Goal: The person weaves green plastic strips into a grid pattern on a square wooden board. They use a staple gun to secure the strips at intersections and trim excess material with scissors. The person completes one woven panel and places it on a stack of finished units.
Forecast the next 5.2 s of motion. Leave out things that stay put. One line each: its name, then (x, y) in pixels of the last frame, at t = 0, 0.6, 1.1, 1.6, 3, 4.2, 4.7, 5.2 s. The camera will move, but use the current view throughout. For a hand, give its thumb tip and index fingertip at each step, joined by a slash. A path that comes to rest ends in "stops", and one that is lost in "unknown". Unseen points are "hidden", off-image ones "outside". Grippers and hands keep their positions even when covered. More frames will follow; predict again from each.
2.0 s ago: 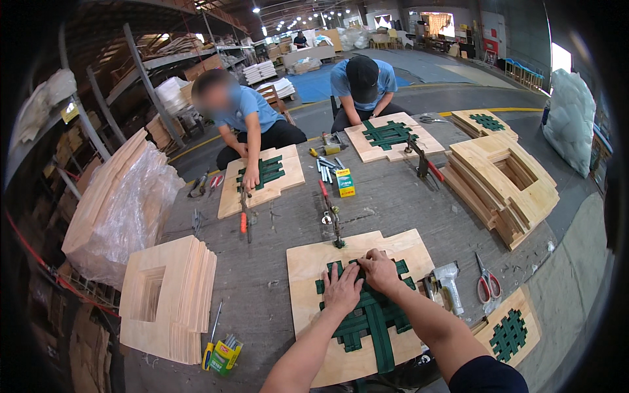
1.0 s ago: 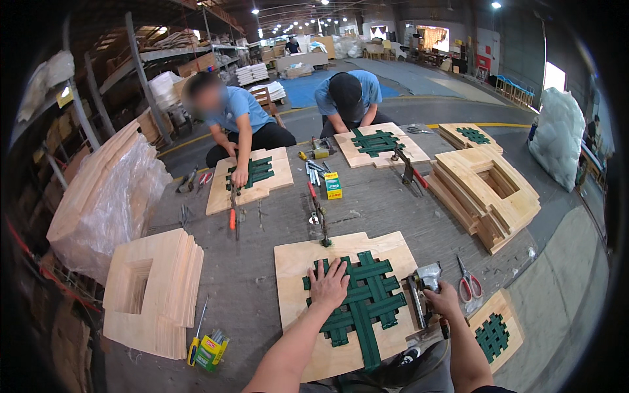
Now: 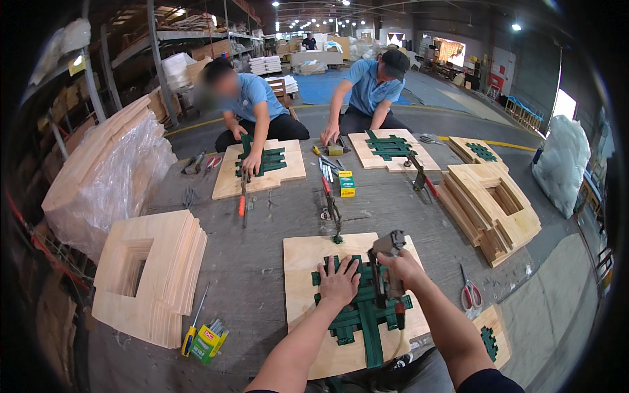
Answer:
pneumatic staple gun: (389, 270) (375, 267) (374, 267) (367, 268) (427, 278) stops
long green strip: (372, 342) (372, 342) (372, 342) (372, 342) (372, 342) (374, 342) (372, 357) (374, 366)
left hand: (359, 274)/(356, 259) (359, 275)/(357, 258) (360, 274)/(358, 258) (354, 278)/(353, 268) (361, 350)/(365, 345) (356, 374)/(364, 356) (362, 360)/(382, 340) (364, 362)/(382, 346)
right hand: (380, 255)/(383, 256) (361, 254)/(364, 254) (360, 255)/(364, 255) (354, 257)/(359, 258) (419, 262)/(418, 271) (370, 349)/(365, 356) (369, 368)/(363, 375) (372, 376)/(365, 384)

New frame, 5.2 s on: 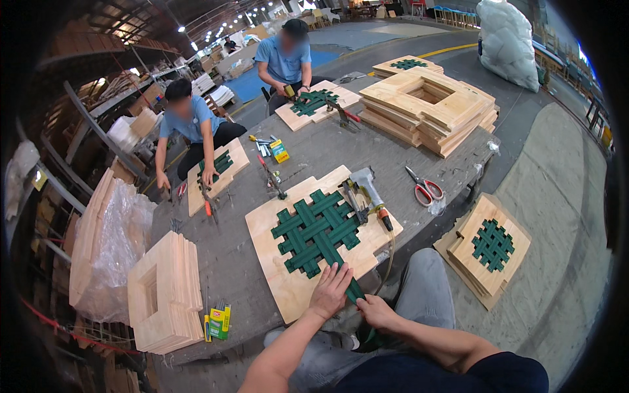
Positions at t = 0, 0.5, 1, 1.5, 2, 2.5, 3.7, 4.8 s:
pneumatic staple gun: (365, 194) (365, 194) (365, 194) (365, 194) (363, 196) (367, 201) (343, 271) (364, 261)
long green strip: (354, 290) (358, 293) (358, 285) (355, 281) (352, 281) (361, 279) (363, 275) (334, 297)
left hand: (345, 289)/(352, 268) (346, 289)/(354, 270) (355, 294)/(358, 293) (358, 283)/(366, 294) (359, 284)/(366, 295) (362, 283)/(370, 292) (365, 284)/(371, 284) (323, 257)/(332, 262)
right hand: (357, 300)/(357, 311) (361, 303)/(366, 313) (359, 297)/(368, 301) (366, 308)/(369, 307) (369, 193)/(378, 193) (357, 196)/(366, 192) (344, 274)/(351, 265) (359, 258)/(366, 261)

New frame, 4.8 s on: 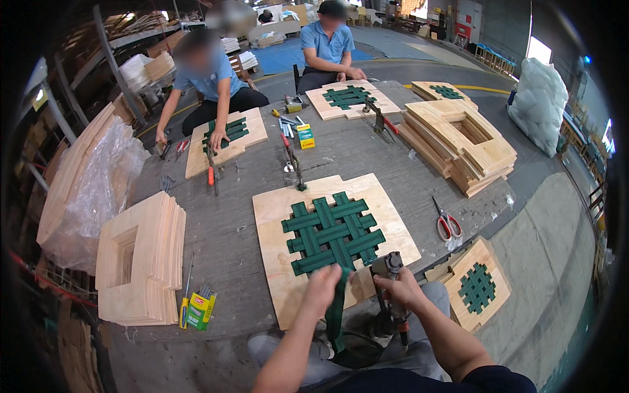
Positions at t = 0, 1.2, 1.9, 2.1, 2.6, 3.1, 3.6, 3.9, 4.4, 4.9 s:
pneumatic staple gun: (389, 285) (361, 287) (409, 229) (413, 223) (415, 221) (415, 221) (415, 221) (415, 221) (415, 221) (433, 207)
red-handled scissors: (445, 220) (445, 220) (445, 220) (445, 220) (444, 217) (398, 262) (374, 267) (367, 268) (447, 206) hidden
long green strip: (335, 309) (335, 295) (332, 299) (331, 299) (335, 302) (329, 305) (332, 305) (336, 309) (344, 334) (319, 320)
left hand: (340, 268)/(346, 275) (335, 236)/(343, 239) (332, 236)/(334, 241) (330, 236)/(331, 243) (324, 234)/(328, 249) (318, 236)/(322, 251) (326, 246)/(327, 259) (329, 250)/(333, 263) (325, 326)/(331, 314) (294, 296)/(303, 292)
right hand: (376, 278)/(380, 281) (348, 284)/(354, 280) (403, 213)/(411, 221) (412, 210)/(417, 217) (443, 231)/(448, 218) (398, 270)/(399, 256) (378, 274)/(374, 261) (369, 275)/(367, 264) (430, 219)/(437, 217) (428, 212)/(436, 205)

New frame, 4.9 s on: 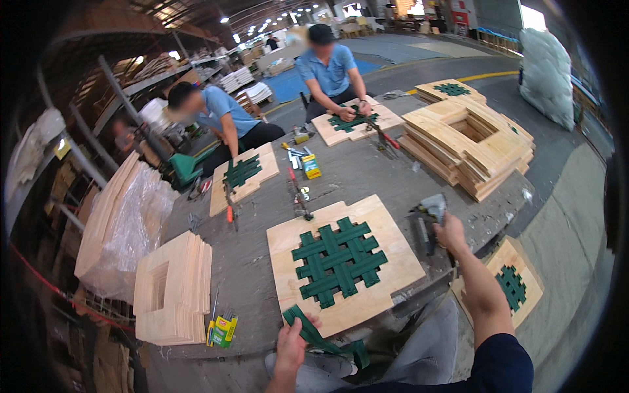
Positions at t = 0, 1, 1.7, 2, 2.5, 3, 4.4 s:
wooden board with green woven grid: (339, 261) (339, 261) (336, 262) (335, 262) (318, 285) (388, 271) (511, 288)
long green strip: (319, 340) (307, 282) (315, 321) (365, 361) (365, 371) (387, 382) hidden
red-handled toggle clamp: (300, 196) (308, 197) (288, 179) stops
left hand: (296, 319)/(305, 315) (305, 262)/(301, 253) (302, 286)/(307, 280) (342, 339)/(353, 341) (306, 346)/(317, 352) (338, 364)/(334, 377) (367, 335)/(369, 340)
right hand: (431, 226)/(440, 217) (280, 167)/(284, 168) (402, 266)/(413, 257) (402, 273)/(416, 266) (400, 273)/(379, 289) (467, 296)/(453, 285) (502, 307)/(498, 305)

